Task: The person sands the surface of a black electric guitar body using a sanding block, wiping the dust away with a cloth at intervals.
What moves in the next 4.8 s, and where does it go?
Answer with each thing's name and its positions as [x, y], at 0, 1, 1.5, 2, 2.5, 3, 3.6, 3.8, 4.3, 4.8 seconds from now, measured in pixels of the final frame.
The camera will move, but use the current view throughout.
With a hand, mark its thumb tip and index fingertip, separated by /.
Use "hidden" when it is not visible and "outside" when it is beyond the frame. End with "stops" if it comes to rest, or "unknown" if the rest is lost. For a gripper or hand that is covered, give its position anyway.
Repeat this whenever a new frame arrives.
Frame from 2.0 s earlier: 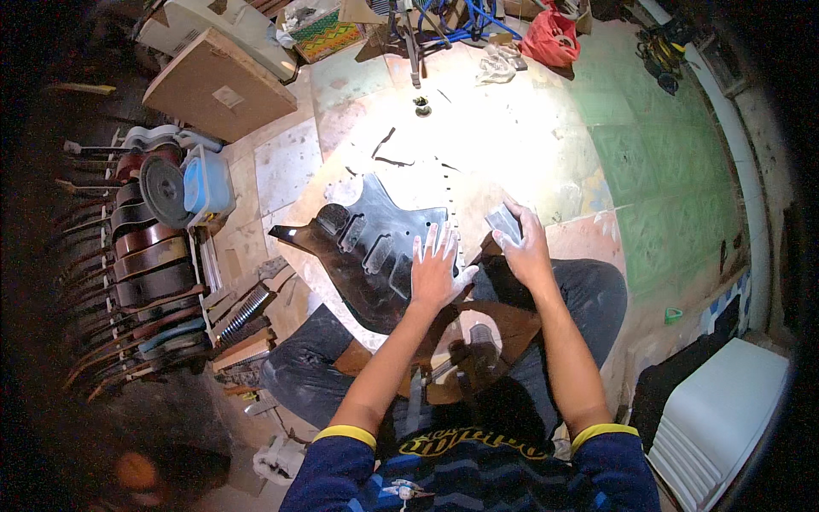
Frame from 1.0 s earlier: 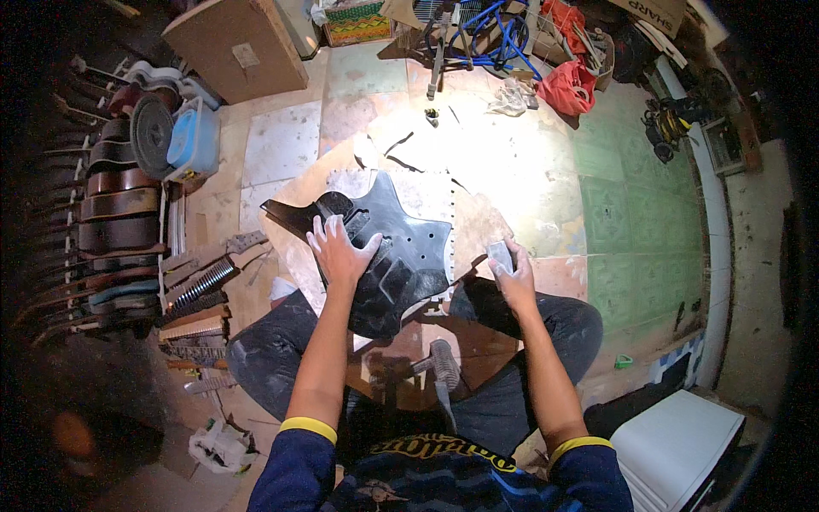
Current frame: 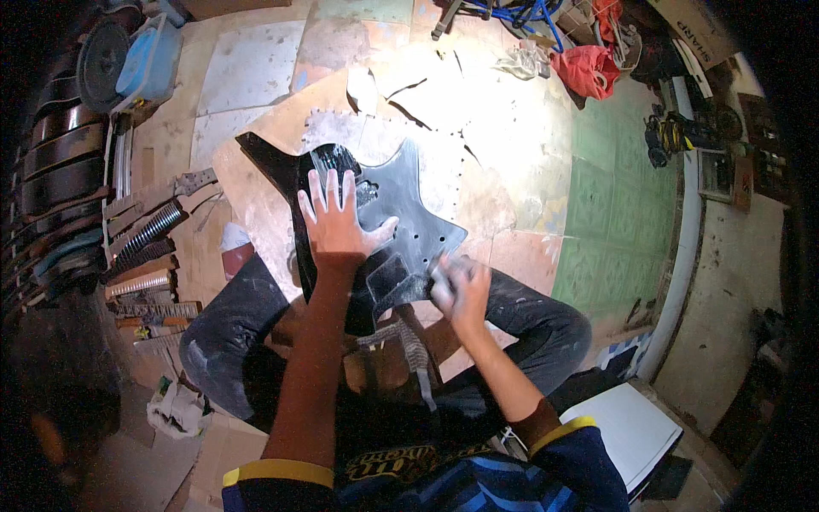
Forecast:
sanding block wrapped in gray sandpaper: [443, 278] [452, 257] [440, 282] [457, 262] [463, 240] [440, 275] [417, 185] [419, 224] [412, 237] [415, 236]
left hand: [392, 219]/[347, 172] [390, 219]/[345, 174] [391, 220]/[347, 176] [391, 220]/[347, 174] [390, 216]/[347, 171] [382, 212]/[344, 177] [373, 201]/[352, 169] [366, 204]/[351, 175] [363, 208]/[348, 175] [358, 209]/[345, 179]
right hand: [442, 279]/[446, 258] [445, 267]/[454, 242] [436, 292]/[441, 271] [459, 257]/[465, 248] [457, 247]/[470, 224] [433, 287]/[437, 261] [413, 199]/[412, 169] [415, 229]/[410, 204] [410, 242]/[405, 218] [406, 243]/[401, 220]

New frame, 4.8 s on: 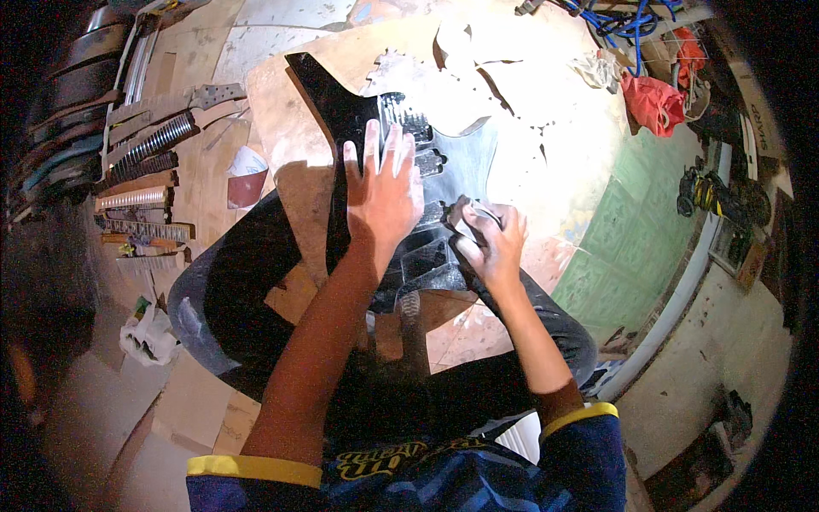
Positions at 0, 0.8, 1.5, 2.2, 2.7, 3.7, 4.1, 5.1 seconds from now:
sanding block wrapped in gray sandpaper: [466, 220] [455, 171] [463, 237] [438, 132] [441, 141] [473, 116] [599, 257] [610, 267]
right hand: [453, 224]/[457, 200] [452, 186]/[453, 162] [453, 240]/[458, 215] [430, 143]/[442, 113] [431, 155]/[442, 122] [464, 139]/[478, 112] [588, 257]/[610, 245] [600, 271]/[624, 256]

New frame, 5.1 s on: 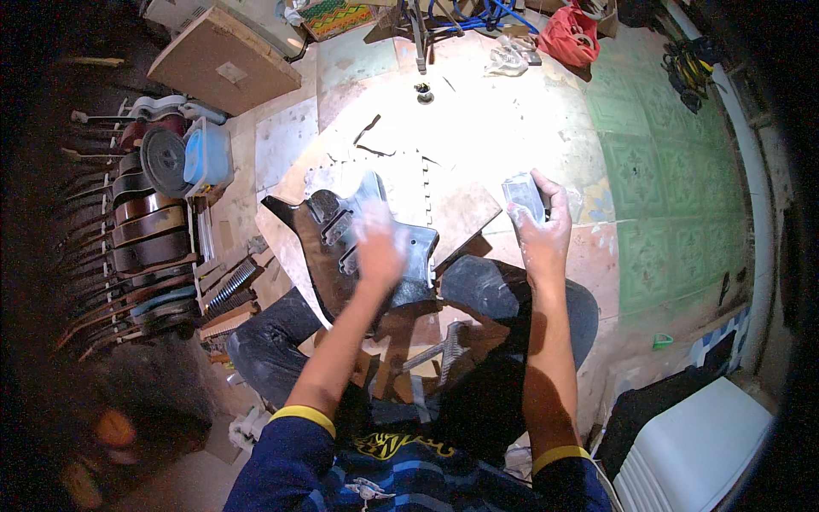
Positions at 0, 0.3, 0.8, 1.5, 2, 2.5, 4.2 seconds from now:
black electric guitar body: [358, 250] [358, 250] [358, 250] [358, 250] [360, 246] [375, 235] [381, 231]
sanding block wrapped in gray sandpaper: [523, 197] [526, 201] [511, 198] [517, 195] [526, 205] [503, 247] [452, 310]
left hand: [405, 233]/[383, 208] [436, 237]/[422, 207] [450, 255]/[440, 225] [412, 237]/[397, 208] [340, 243]/[314, 223] [373, 266]/[340, 265] [441, 305]/[439, 292]
right hand: [514, 207]/[531, 176] [516, 209]/[531, 182] [501, 207]/[518, 181] [508, 205]/[523, 176] [518, 212]/[532, 185] [494, 249]/[504, 224] [469, 285]/[446, 292]

